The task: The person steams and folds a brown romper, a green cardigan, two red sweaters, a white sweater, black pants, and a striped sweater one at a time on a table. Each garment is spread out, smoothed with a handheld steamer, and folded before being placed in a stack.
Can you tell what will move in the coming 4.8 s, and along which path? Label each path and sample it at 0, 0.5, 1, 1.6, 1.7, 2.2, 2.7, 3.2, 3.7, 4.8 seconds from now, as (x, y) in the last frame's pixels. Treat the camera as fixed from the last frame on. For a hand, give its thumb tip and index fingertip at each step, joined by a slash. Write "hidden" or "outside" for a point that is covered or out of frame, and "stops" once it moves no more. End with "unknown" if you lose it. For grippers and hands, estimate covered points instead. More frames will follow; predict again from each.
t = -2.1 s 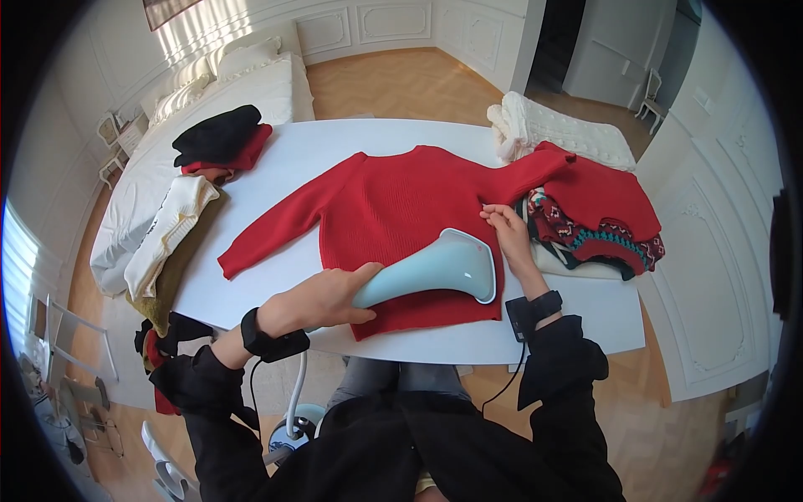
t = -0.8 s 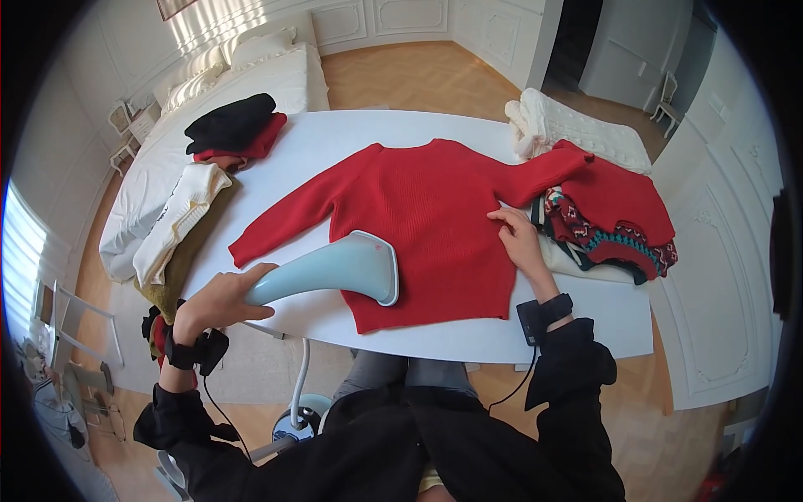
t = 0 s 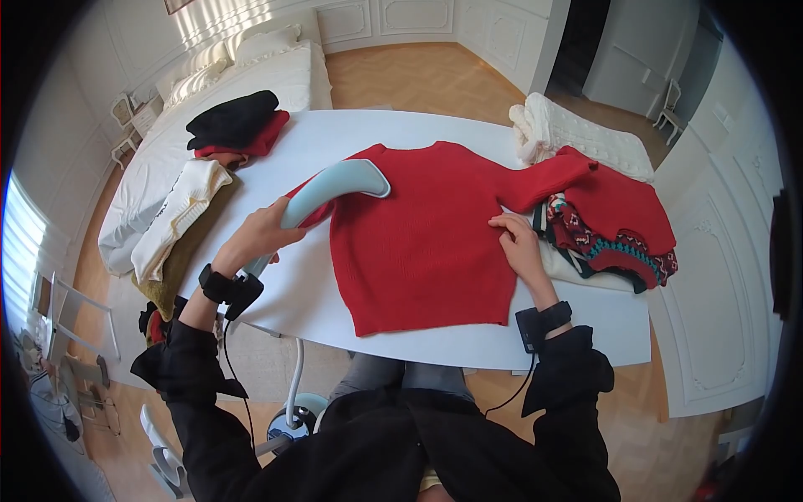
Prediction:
light blue handheld steamer: (329, 186) (282, 195) (239, 219) (244, 211) (258, 197) (290, 116) (307, 88) (310, 103) (307, 111) (311, 104)
left hand: (300, 234)/(289, 213) (243, 250)/(238, 227) (203, 276)/(199, 253) (206, 263)/(199, 248) (217, 246)/(211, 232) (262, 158)/(258, 151) (296, 120)/(287, 120) (306, 130)/(296, 128) (307, 132)/(292, 129) (332, 141)/(325, 112)

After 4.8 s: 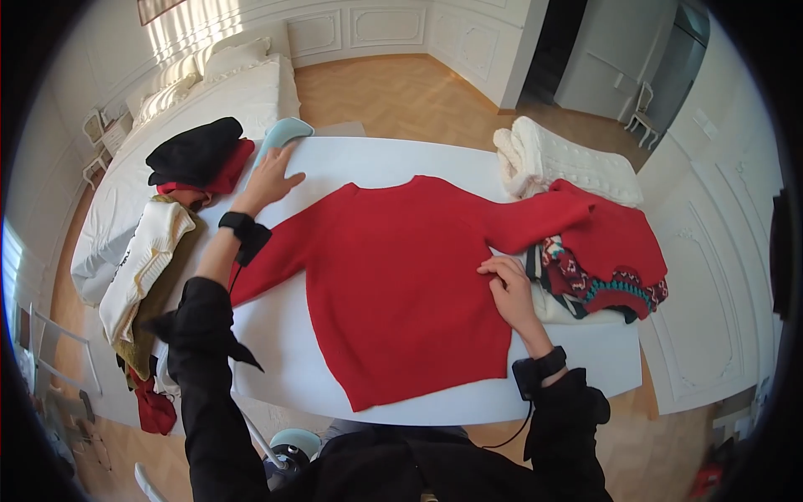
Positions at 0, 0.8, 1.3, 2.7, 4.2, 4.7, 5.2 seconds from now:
light blue handheld steamer: (277, 137) (267, 149) stops
left hand: (301, 180)/(293, 146) (335, 277)/(341, 249) (308, 251)/(310, 241) (254, 302)/(260, 288) (337, 257)/(341, 242) (338, 247)/(331, 235) (325, 224)/(307, 195)
right hand: (498, 279)/(486, 270) (508, 237)/(533, 220) (374, 289)/(371, 255) (450, 278)/(445, 255) (455, 218)/(458, 220) (449, 208)/(453, 188) (443, 201)/(454, 180)

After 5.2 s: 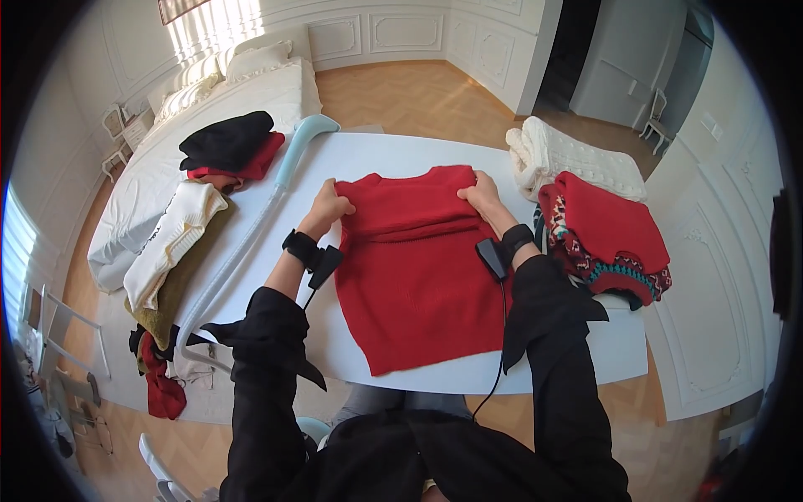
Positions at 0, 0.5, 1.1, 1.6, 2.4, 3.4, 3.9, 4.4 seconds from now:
red ribbed sweater: (418, 261) (430, 304) (424, 307) (422, 312) (406, 305) (373, 266) (146, 218) (164, 224)
left hand: (353, 206)/(336, 181) (346, 317)/(366, 309) (351, 268)/(345, 244) (386, 310)/(358, 299) (391, 238)/(376, 220) (315, 238)/(299, 229) (128, 249)/(126, 252) (156, 252)/(132, 241)
right hand: (459, 191)/(469, 173) (521, 293)/(514, 290) (507, 297)/(518, 274) (494, 259)/(482, 232) (441, 383)/(428, 365) (452, 253)/(457, 231) (197, 167)/(205, 139) outside/(272, 480)

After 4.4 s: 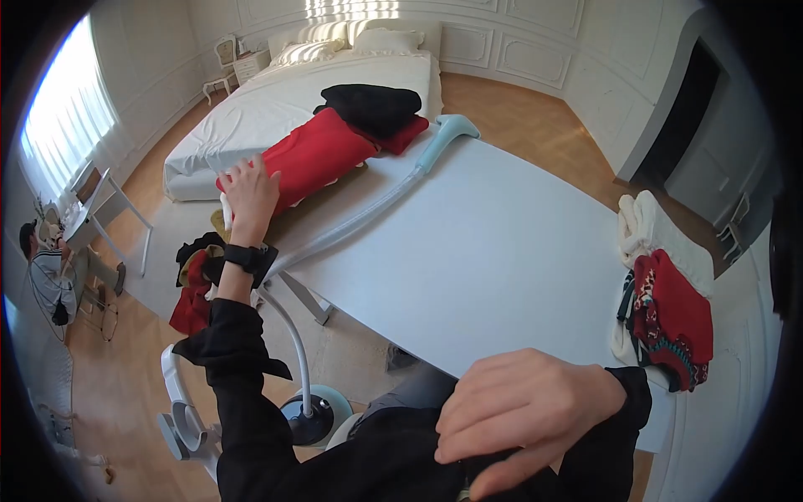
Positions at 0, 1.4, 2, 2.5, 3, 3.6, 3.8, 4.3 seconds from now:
red ribbed sweater: (681, 301) (683, 309) (695, 303) (560, 323) (527, 291) (556, 284) (526, 268) (517, 283)
left hand: (281, 179)/(258, 158) (405, 182)/(413, 156) (540, 278)/(555, 253) (533, 251)/(548, 244) (512, 201)/(518, 199) (487, 149)/(494, 151) (483, 186)/(481, 164) (492, 294)/(507, 266)
right hand: (464, 476)/(454, 442) (665, 325)/(672, 303) (690, 276)/(693, 271) (554, 298)/(573, 269) (529, 369)/(527, 342) (698, 312)/(689, 279) (651, 236)/(646, 225) (562, 302)/(587, 272)

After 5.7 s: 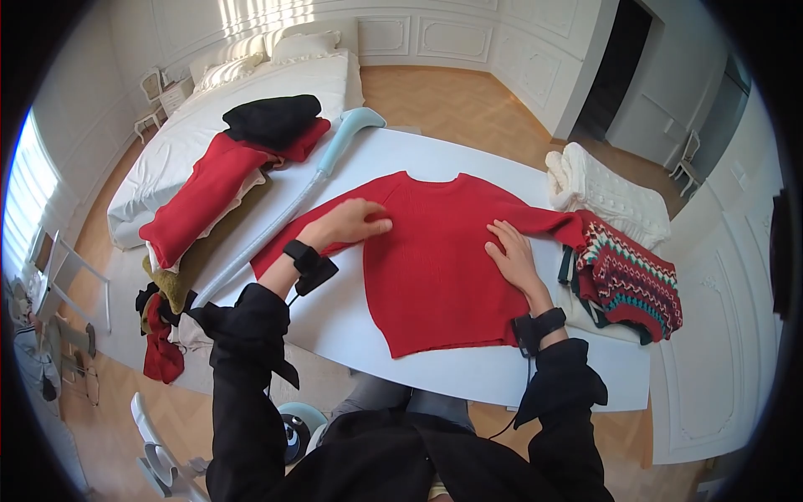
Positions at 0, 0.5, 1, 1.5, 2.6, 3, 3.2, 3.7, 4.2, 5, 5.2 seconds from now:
light blue handheld steamer: (345, 131) (354, 121) (362, 100) (435, 217) (503, 203) (501, 212) (491, 241) (443, 285) (463, 279) (410, 318) (398, 315)
left hand: (388, 226)/(383, 209) (346, 160)/(331, 141) (340, 138)/(330, 126) (360, 262)/(362, 222) (462, 235)/(449, 202) (458, 241)/(443, 211) (428, 273)/(419, 232) (350, 326)/(360, 274) (373, 317)/(387, 268) (317, 355)/(336, 301) (297, 354)/(322, 296)
right hand: (489, 246)/(491, 226) (490, 244)/(492, 227) (491, 246)/(492, 227) (491, 246)/(493, 229) (509, 244)/(508, 234) (511, 243)/(511, 232) (511, 244)/(511, 233) (511, 245)/(509, 236) (497, 244)/(490, 232) (497, 245)/(491, 233) unknown

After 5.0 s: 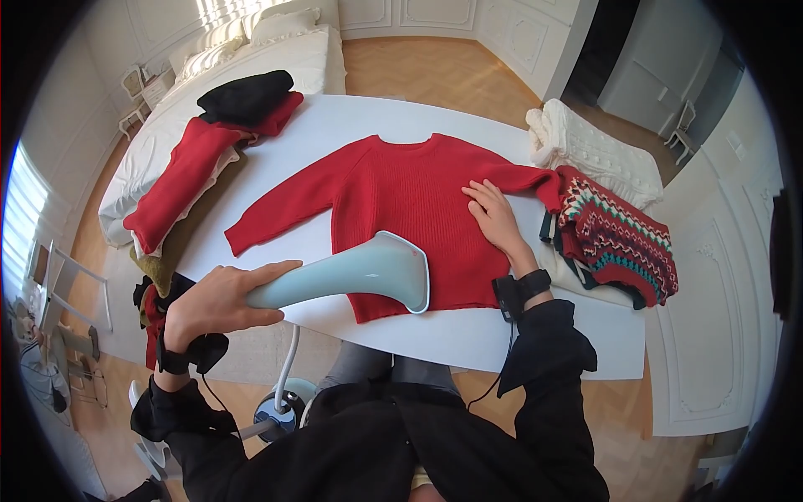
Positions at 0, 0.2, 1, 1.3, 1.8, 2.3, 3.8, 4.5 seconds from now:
light blue handheld steamer: (350, 271) (340, 270) (330, 168) (332, 155) (364, 150) (366, 150) (368, 153) (432, 159)
left hand: (278, 319)/(296, 264) (259, 319)/(281, 260) (296, 220)/(292, 187) (304, 200)/(297, 170) (338, 192)/(334, 164) (337, 193)/(334, 164) (339, 198)/(337, 166) (403, 197)/(402, 168)

